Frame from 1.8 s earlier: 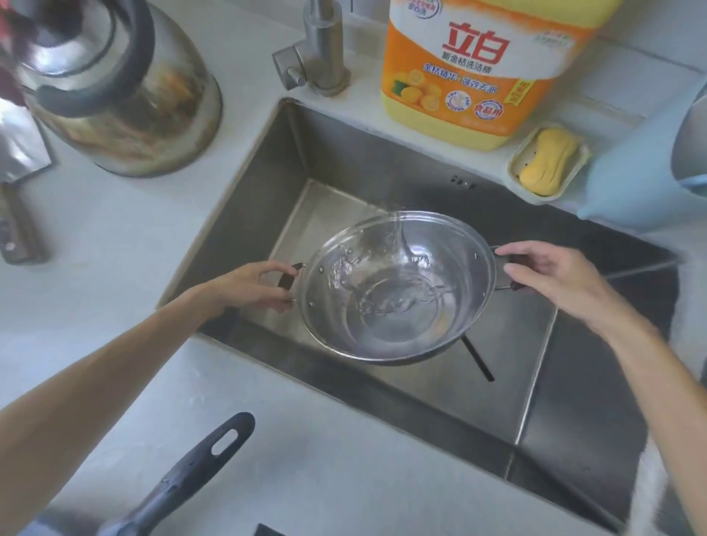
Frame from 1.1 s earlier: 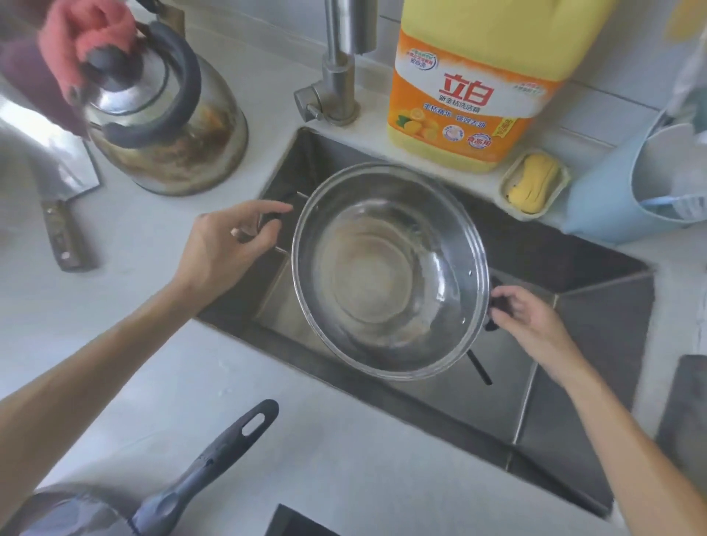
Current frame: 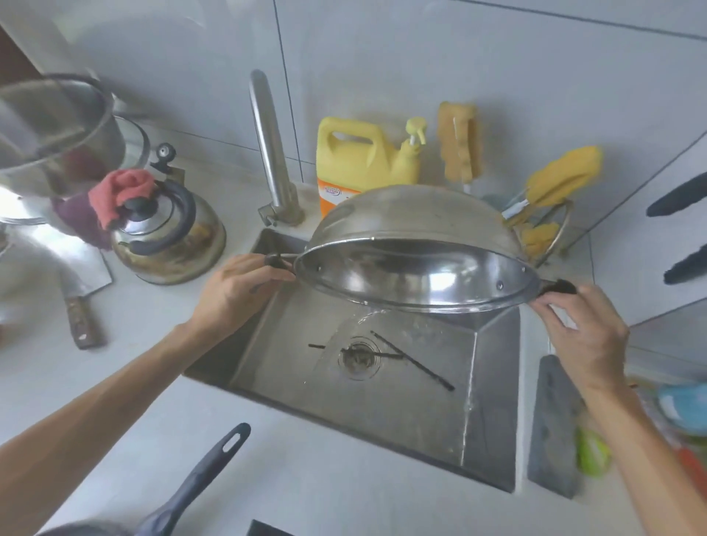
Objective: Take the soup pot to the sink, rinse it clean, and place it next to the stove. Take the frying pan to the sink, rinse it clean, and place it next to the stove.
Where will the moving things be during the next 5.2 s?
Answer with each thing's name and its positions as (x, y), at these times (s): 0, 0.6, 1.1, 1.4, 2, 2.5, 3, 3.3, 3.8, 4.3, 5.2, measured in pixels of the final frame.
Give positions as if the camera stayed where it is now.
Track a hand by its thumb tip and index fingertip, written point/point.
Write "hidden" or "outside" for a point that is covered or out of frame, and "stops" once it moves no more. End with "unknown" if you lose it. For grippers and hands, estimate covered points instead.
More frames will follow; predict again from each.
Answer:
stainless steel soup pot: (415, 252) (496, 369) outside hidden hidden hidden hidden hidden hidden hidden hidden
left hand: (283, 277)/(288, 276) (382, 307)/(417, 302) unknown
right hand: (542, 294)/(549, 296) (679, 504)/outside unknown

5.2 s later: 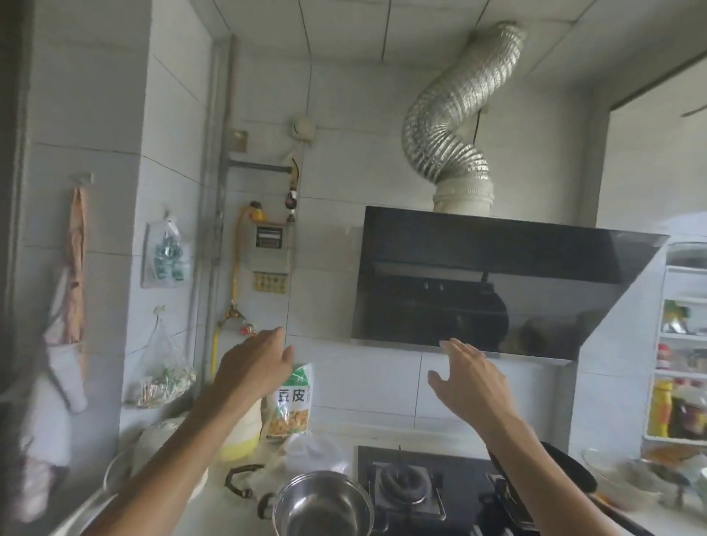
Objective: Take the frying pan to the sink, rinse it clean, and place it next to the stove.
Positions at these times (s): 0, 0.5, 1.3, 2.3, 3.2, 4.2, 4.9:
left hand: (290, 338)/(283, 332) (288, 332)/(272, 326) (647, 423)/(614, 405) outside unknown
right hand: (429, 366)/(441, 336) (412, 360)/(426, 330) outside unknown

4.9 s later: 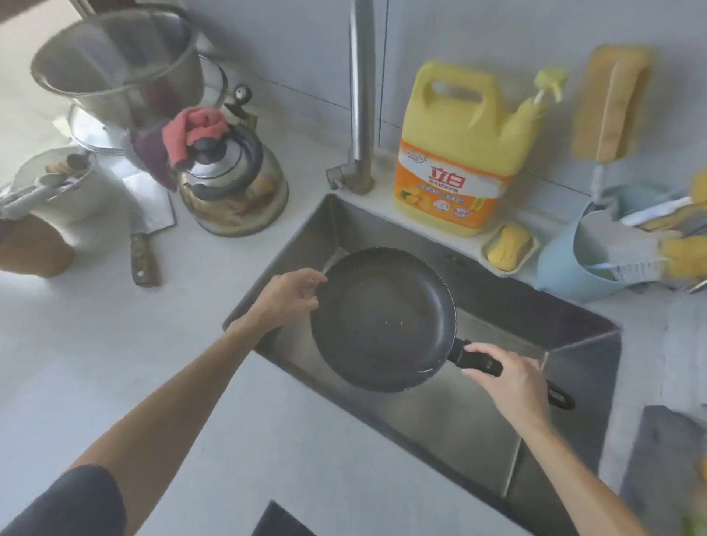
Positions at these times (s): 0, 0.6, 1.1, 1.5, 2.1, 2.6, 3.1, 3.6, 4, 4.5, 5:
black frying pan: (383, 319) (360, 338) (361, 339) (361, 338) (364, 333) (387, 309) (351, 320) (382, 299) (355, 320) (376, 303) (367, 321)
left hand: (316, 302)/(326, 287) (315, 322)/(325, 308) (348, 176)/(341, 185) (329, 232)/(325, 225) (319, 308)/(333, 303) (332, 315)/(347, 309) (310, 283)/(319, 288) (323, 295)/(335, 293) (306, 290)/(315, 293) (321, 281)/(335, 274) (309, 318)/(324, 301)
right hand: (465, 372)/(468, 352) (415, 381)/(418, 364) (414, 383)/(418, 365) (416, 379)/(419, 369) (419, 376)/(422, 353) (458, 332)/(458, 316) (417, 365)/(417, 339) (456, 338)/(460, 325) (424, 355)/(427, 331) (441, 358)/(452, 339) (446, 335)/(448, 316)

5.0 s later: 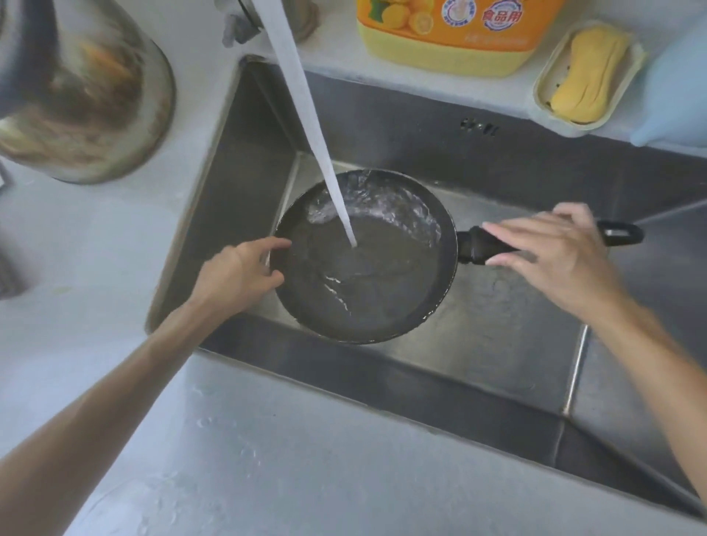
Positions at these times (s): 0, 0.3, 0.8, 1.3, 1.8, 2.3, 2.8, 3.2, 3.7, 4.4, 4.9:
black frying pan: (363, 256) (378, 191) (383, 208) (397, 257) (365, 236) (381, 236) (364, 263) (368, 249) (359, 267) (381, 277) (374, 252)
metal faucet lever: (236, 20) (236, 20) (236, 20) (236, 20) (236, 20) (236, 20) (236, 20) (236, 20) (236, 20) (236, 20) (235, 4)
left hand: (276, 275)/(292, 242) (280, 228)/(273, 178) (285, 218)/(291, 168) (303, 253)/(307, 204) (289, 249)/(286, 163) (310, 303)/(284, 191) (283, 320)/(284, 200) (291, 311)/(278, 191) (280, 316)/(274, 197) (241, 156)/(207, 87) (270, 70)/(260, 24)
right hand: (489, 255)/(485, 223) (523, 227)/(536, 191) (493, 263)/(507, 231) (525, 258)/(515, 218) (459, 277)/(451, 237) (502, 244)/(492, 209) (469, 275)/(457, 239) (484, 264)/(471, 220) (465, 281)/(448, 237) (470, 298)/(469, 261) (467, 288)/(466, 250)

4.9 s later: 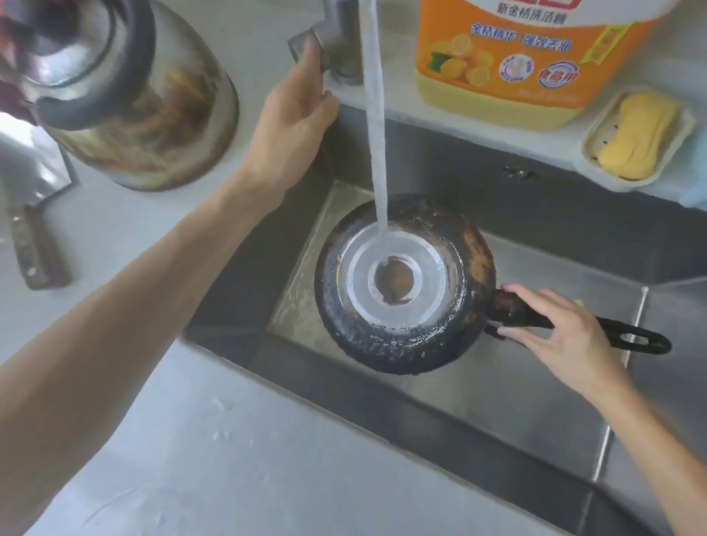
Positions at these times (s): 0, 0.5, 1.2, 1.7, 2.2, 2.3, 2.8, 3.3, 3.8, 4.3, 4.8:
black frying pan: (404, 284) (405, 273) (426, 271) (428, 286) (440, 292) (455, 299) hidden hidden hidden hidden hidden
left hand: (332, 106)/(328, 66) (281, 289)/(313, 231) (337, 268)/(348, 203) (349, 299)/(363, 259) (340, 290)/(363, 240) (337, 286)/(364, 228) unknown
right hand: (499, 331)/(500, 291) (506, 322)/(503, 289) (525, 326)/(525, 310) (523, 340)/(528, 301) (563, 355)/(557, 306) (599, 370)/(592, 308) unknown

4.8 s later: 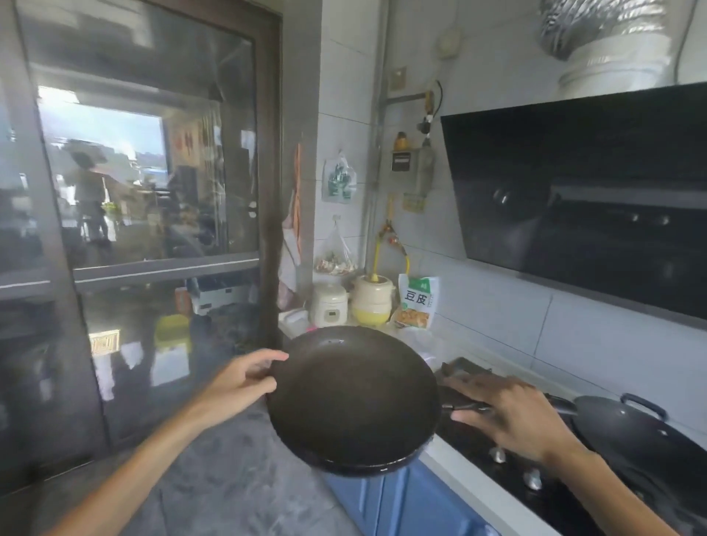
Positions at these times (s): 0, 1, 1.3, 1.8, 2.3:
black frying pan: (353, 400) outside outside outside outside
left hand: (274, 385)/(294, 361) outside outside outside outside
right hand: (452, 410)/(438, 375) outside outside outside outside

